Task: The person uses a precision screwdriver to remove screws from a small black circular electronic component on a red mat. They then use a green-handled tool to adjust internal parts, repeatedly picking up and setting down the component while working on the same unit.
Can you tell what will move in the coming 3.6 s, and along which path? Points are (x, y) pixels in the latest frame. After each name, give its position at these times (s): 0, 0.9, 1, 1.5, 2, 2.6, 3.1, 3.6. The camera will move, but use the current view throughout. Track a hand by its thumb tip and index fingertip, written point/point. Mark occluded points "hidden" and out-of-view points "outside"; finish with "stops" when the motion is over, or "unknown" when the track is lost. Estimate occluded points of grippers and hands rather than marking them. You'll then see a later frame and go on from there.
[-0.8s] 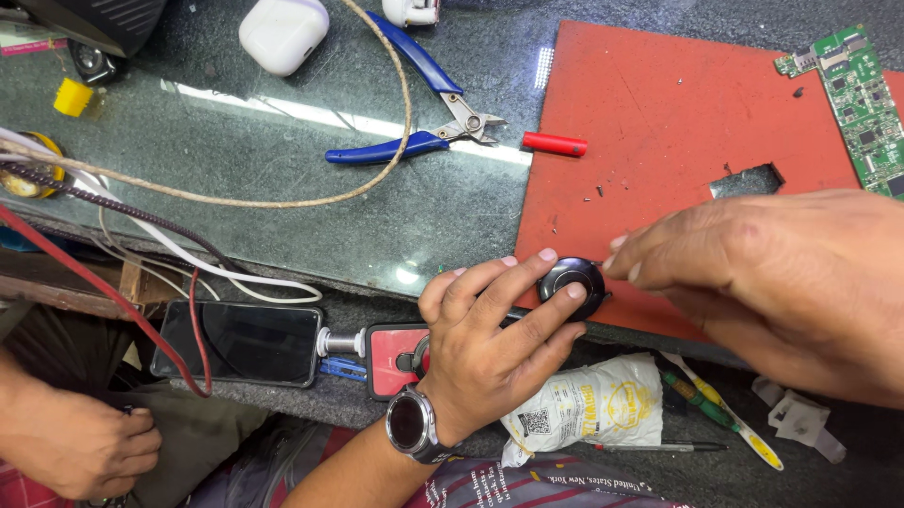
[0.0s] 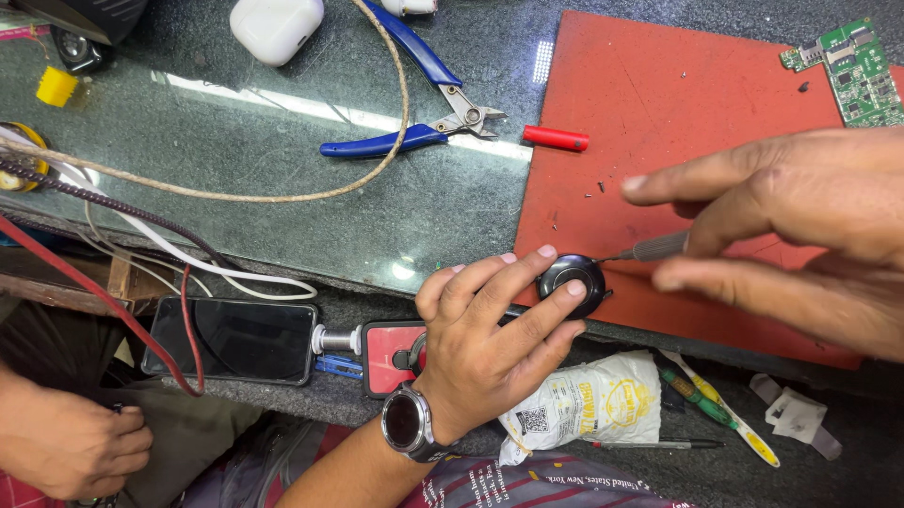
precision screwdriver with red cap: (655, 248) (653, 266) (633, 259) (646, 241) (598, 314) (672, 215) (594, 377) (581, 343)
left hand: (577, 329)/(577, 289) (576, 328)/(577, 289) (576, 328)/(577, 289) (575, 328)/(578, 288) (556, 326)/(540, 297) (535, 309)/(526, 286) (556, 352)/(550, 320) (560, 334)/(555, 295)
right hand: (675, 271)/(696, 245) (674, 327)/(675, 287) (663, 310)/(650, 262) (681, 258)/(667, 216) (646, 345)/(643, 295) (675, 256)/(636, 170) (605, 367)/(552, 347) (586, 344)/(555, 305)

